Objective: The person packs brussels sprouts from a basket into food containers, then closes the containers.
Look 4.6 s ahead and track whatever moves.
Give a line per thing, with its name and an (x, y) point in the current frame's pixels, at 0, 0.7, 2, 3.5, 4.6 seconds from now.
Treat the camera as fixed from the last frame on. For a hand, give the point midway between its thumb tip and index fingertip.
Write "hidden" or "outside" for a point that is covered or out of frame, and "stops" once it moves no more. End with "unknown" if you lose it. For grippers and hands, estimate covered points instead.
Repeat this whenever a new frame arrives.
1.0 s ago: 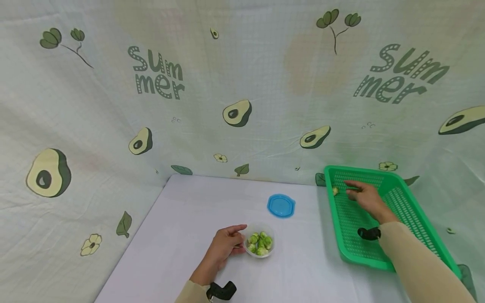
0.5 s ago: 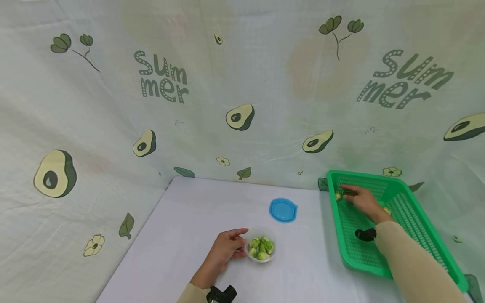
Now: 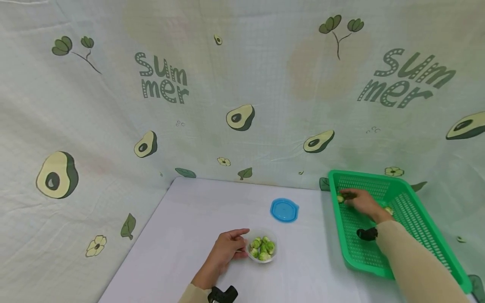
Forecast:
green brussels sprout: (340, 199) (343, 203) (353, 193) (339, 194) (309, 208)
right hand: (347, 199) (347, 204) (357, 192) (344, 194) (312, 210)

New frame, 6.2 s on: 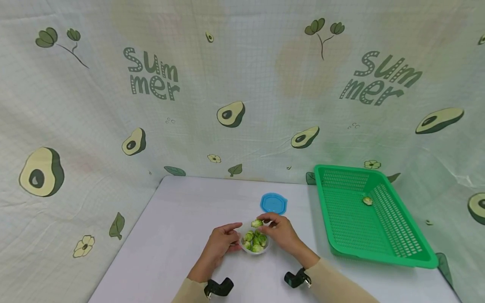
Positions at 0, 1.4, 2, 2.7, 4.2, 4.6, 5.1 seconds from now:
right hand: (258, 227) (255, 228) (257, 225) (267, 214) (336, 177) (348, 178) (362, 180)

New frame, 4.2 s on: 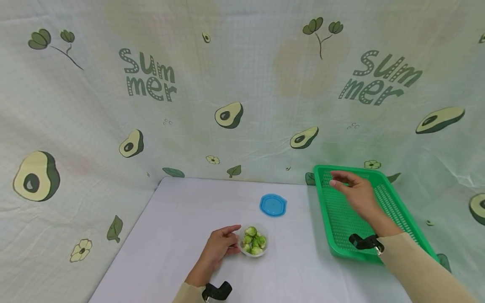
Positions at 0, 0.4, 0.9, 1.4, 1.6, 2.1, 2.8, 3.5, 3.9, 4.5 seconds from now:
pale green brussels sprout: (367, 201) (367, 201) (367, 201) (361, 204) (359, 205) (354, 207) (349, 207) (346, 202) (346, 197) (344, 195)
right hand: (336, 178) (348, 179) (362, 181) (362, 189) (362, 191) (362, 200) (353, 209) (349, 203) (350, 198) (349, 195)

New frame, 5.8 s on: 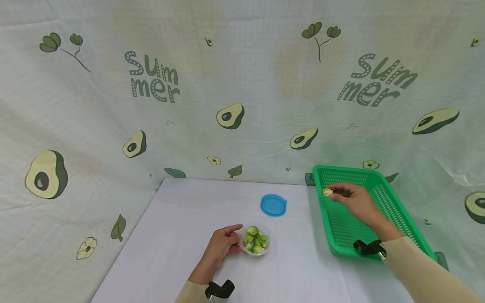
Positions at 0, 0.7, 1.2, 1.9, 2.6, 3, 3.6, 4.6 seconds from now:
pale green brussels sprout: (327, 192) (308, 196) (291, 208) (262, 230) (255, 239) stops
right hand: (332, 193) (313, 199) (295, 210) (264, 232) (257, 241) (256, 241) (260, 235) (270, 227)

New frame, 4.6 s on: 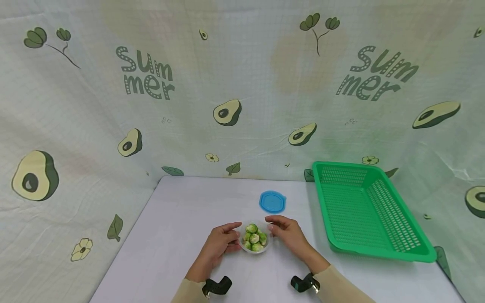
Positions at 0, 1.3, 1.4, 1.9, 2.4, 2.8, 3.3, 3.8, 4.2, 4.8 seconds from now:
blue round plastic lid: (272, 202) (272, 202) (272, 202) (272, 202) (268, 201) (266, 202) (264, 203) (256, 215) (252, 229) (252, 233)
left hand: (241, 232) (246, 195) (248, 194) (254, 190) (254, 193) (254, 194) (253, 198) (245, 210) (242, 224) (243, 230)
right hand: (269, 225) (298, 197) (298, 197) (294, 198) (285, 202) (281, 203) (279, 203) (272, 210) (268, 222) (268, 229)

